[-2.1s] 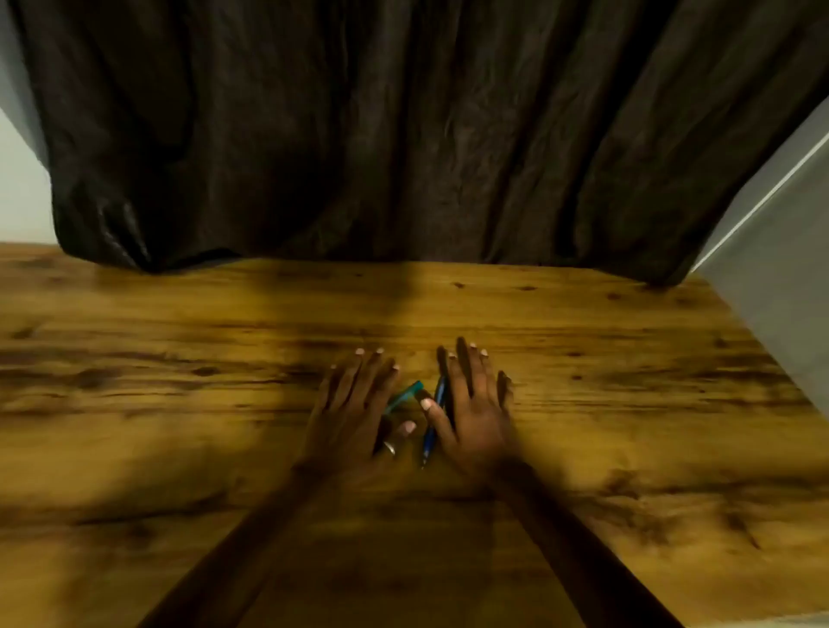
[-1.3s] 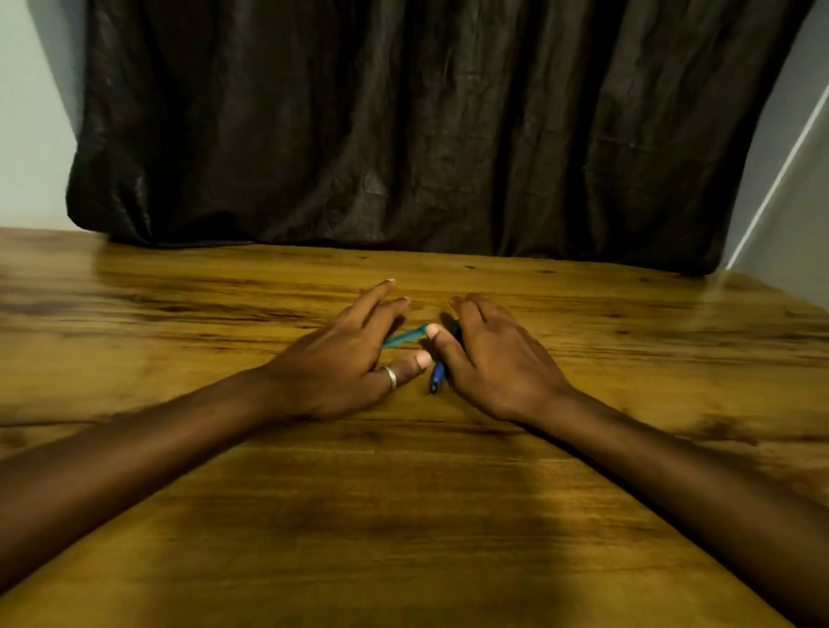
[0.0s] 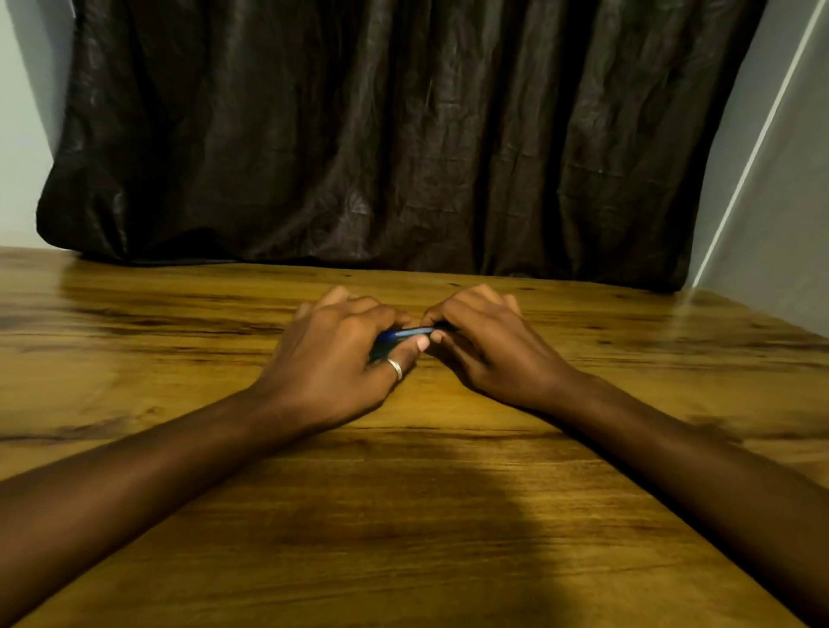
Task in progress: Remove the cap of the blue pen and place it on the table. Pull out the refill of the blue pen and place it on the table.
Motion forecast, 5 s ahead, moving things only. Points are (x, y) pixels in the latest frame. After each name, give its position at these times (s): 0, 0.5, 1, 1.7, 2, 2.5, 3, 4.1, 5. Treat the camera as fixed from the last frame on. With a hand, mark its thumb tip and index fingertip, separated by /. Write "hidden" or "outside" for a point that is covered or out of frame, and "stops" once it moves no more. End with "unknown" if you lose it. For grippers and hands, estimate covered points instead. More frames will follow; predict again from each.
blue pen: (409, 333) (402, 317) (402, 316) (387, 307) (387, 308) (385, 307) (400, 312) stops
tiny white pen plug: hidden hidden hidden (427, 308) (427, 309) (424, 307) (444, 311) (463, 339) (456, 344)
left hand: (417, 340)/(412, 317) (382, 319)/(390, 304) (379, 316)/(384, 303) (362, 309)/(367, 293) (363, 310)/(368, 295) (361, 308)/(367, 293) (374, 309)/(384, 296) stops
right hand: (431, 338)/(427, 328) (444, 320)/(439, 316) (448, 316)/(440, 315) (438, 350)/(436, 339) (438, 349)/(433, 338) (433, 343)/(427, 325) (449, 310)/(443, 309) (463, 338)/(461, 338) (459, 340)/(453, 332)

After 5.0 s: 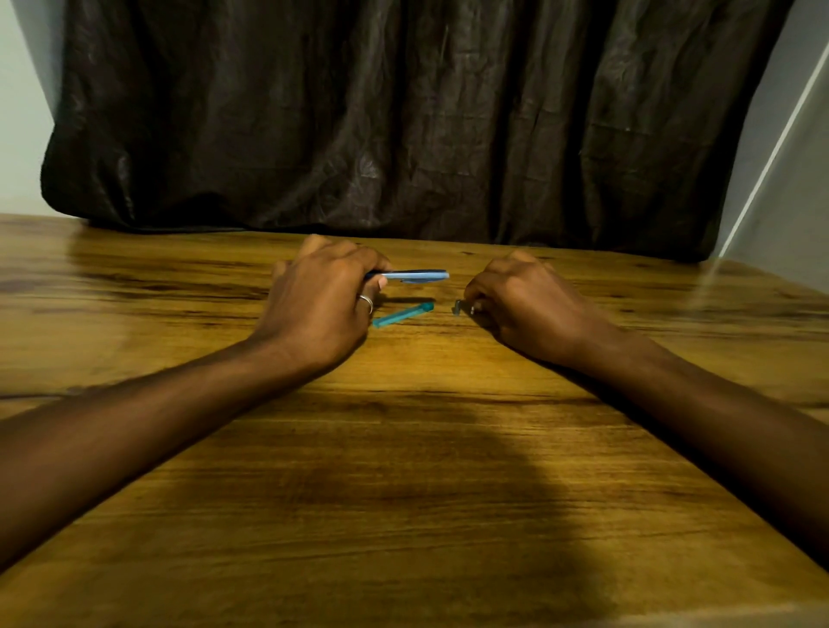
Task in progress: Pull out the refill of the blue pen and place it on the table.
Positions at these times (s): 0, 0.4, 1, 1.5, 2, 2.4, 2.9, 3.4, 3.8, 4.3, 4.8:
blue pen: (408, 276) (414, 271) (352, 237) (374, 251) (379, 265) (375, 256) (372, 250) (369, 249) (369, 251) (374, 253) (347, 223)
teal refill tube: (403, 315) (403, 315) (403, 315) (390, 313) (384, 275) (391, 271) (377, 267) (374, 265) (374, 266) (384, 267) (372, 249)
small teal tube cap: (429, 306) (429, 306) (429, 306) (423, 292) (416, 277) (410, 263) (442, 257) (421, 304) stops
left hand: (381, 273)/(390, 260) (386, 270)/(397, 258) (333, 255)/(336, 253) (372, 263)/(368, 263) (386, 276)/(385, 281) (381, 271)/(386, 262) (372, 264)/(374, 249) (370, 262)/(370, 252) (371, 264)/(373, 254) (376, 266)/(387, 260) (366, 243)/(365, 215)
right hand: (475, 306)/(467, 298) (460, 269)/(448, 254) (421, 278)/(407, 269) (416, 308)/(402, 307) (404, 269)/(395, 264) (417, 264)/(407, 249) (450, 254)/(441, 228) (427, 305)/(400, 264) (427, 295)/(404, 258) (408, 268)/(394, 253) (403, 277)/(398, 258)

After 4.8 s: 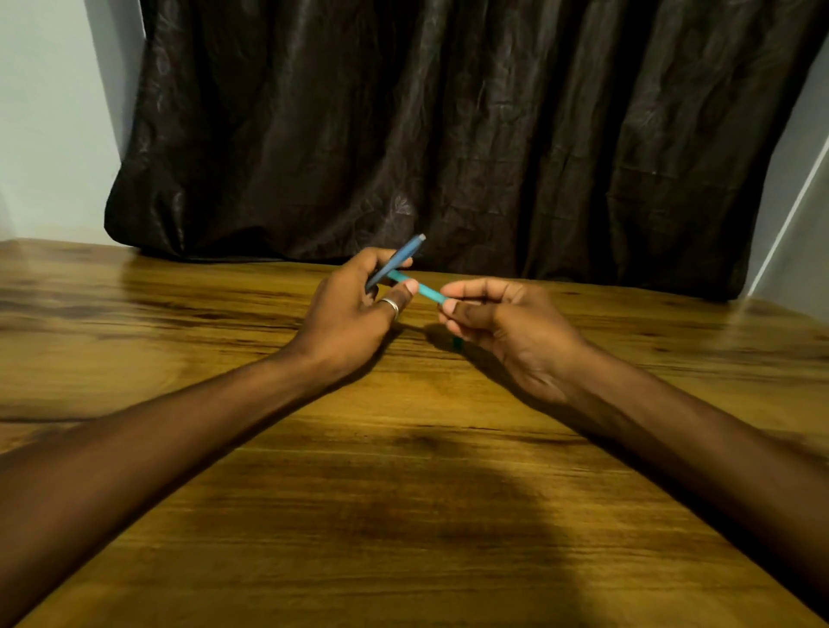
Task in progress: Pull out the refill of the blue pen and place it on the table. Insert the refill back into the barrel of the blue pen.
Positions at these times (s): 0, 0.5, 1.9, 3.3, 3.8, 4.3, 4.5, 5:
blue pen: (395, 262) (391, 258) (397, 280) (409, 285) (412, 288) (415, 296) (419, 298) (425, 304)
teal refill tube: (420, 287) (416, 290) (422, 305) (416, 341) stops
thin refill lead: hidden hidden (479, 288) (483, 286) (482, 285) (463, 280) stops
left hand: (413, 281)/(411, 254) (407, 281)/(405, 247) (407, 298)/(412, 295) (410, 285)/(427, 270) (408, 293)/(429, 274) (409, 294)/(439, 280) (415, 296)/(442, 284) (419, 302)/(447, 288)
right hand: (445, 313)/(441, 295) (438, 323)/(436, 306) (512, 278)/(511, 260) (518, 278)/(515, 258) (515, 276)/(513, 257) (499, 268)/(501, 248) (494, 268)/(498, 250) (490, 269)/(494, 251)

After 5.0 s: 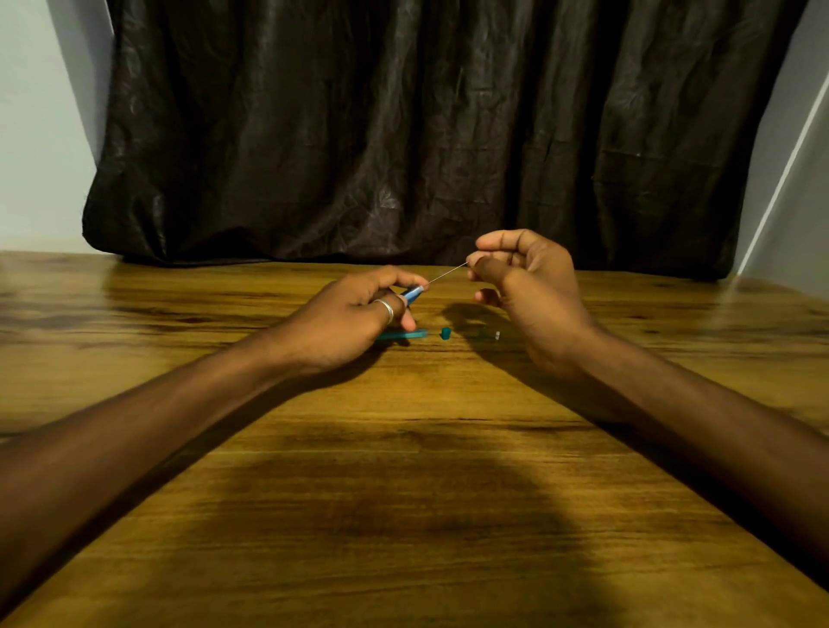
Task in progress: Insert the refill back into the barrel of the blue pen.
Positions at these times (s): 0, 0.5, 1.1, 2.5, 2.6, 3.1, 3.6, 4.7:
blue pen: (409, 297) (408, 297) (410, 296) (403, 299) (402, 298) (377, 318) (380, 316) (391, 278)
teal refill tube: (400, 334) (400, 334) (400, 334) (400, 334) (400, 334) (408, 335) (404, 334) (423, 283)
small teal tube cap: (446, 333) (446, 333) (446, 333) (441, 336) (441, 336) hidden hidden (450, 281)
left hand: (403, 295)/(431, 280) (401, 296)/(432, 283) (400, 292)/(430, 279) (404, 305)/(417, 291) (403, 304)/(415, 290) (397, 331)/(389, 320) (392, 324)/(389, 311) (397, 288)/(402, 270)
right hand: (474, 258)/(477, 240) (472, 259)/(476, 239) (470, 261)/(474, 242) (444, 329)/(431, 320) (444, 332)/(429, 325) (450, 307)/(437, 299) (450, 305)/(439, 301) (452, 284)/(453, 271)

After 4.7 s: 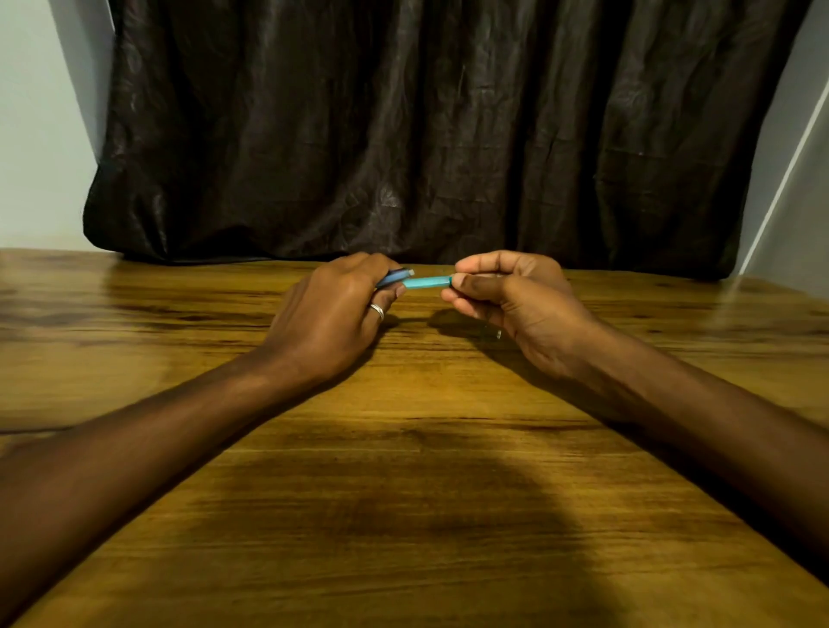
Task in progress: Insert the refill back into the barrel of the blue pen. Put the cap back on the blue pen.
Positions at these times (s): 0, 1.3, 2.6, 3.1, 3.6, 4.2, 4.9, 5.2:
blue pen: (394, 277) (400, 281) (398, 313) (395, 312) (411, 294) (431, 300) stops
teal refill tube: (426, 282) (432, 282) (421, 326) (420, 333) stops
small teal tube cap: (453, 280) (457, 277) (439, 325) (438, 333) stops
left hand: (400, 287)/(405, 268) (407, 288)/(415, 273) (405, 315)/(403, 307) (407, 321)/(400, 311) (409, 295)/(419, 282) (423, 300)/(446, 284) (423, 299)/(435, 275) (422, 300)/(434, 273)
right hand: (455, 283)/(456, 270) (460, 279)/(461, 264) (498, 264)/(498, 275) (494, 297)/(494, 302) (503, 334)/(488, 329) (449, 285)/(456, 268) (446, 292)/(457, 275) (445, 294)/(455, 279)

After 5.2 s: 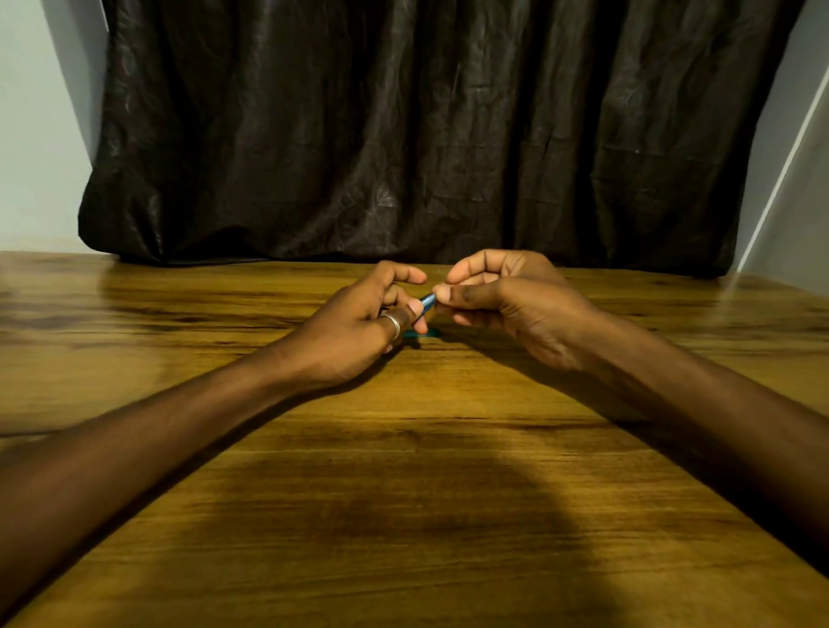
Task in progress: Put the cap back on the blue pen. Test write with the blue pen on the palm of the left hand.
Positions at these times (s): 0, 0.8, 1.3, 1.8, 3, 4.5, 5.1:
blue pen: (425, 304) (413, 304) (425, 303) (425, 304) (436, 282) (458, 273) (462, 273)
left hand: (416, 300)/(429, 272) (405, 303)/(420, 291) (416, 303)/(432, 292) (417, 303)/(433, 293) (415, 300)/(427, 289) (402, 245)/(457, 335) (407, 247)/(459, 336)
right hand: (440, 293)/(450, 278) (476, 337)/(473, 330) (453, 294)/(449, 282) (449, 298)/(446, 284) (461, 255)/(454, 264) (478, 204)/(454, 221) (482, 205)/(458, 219)

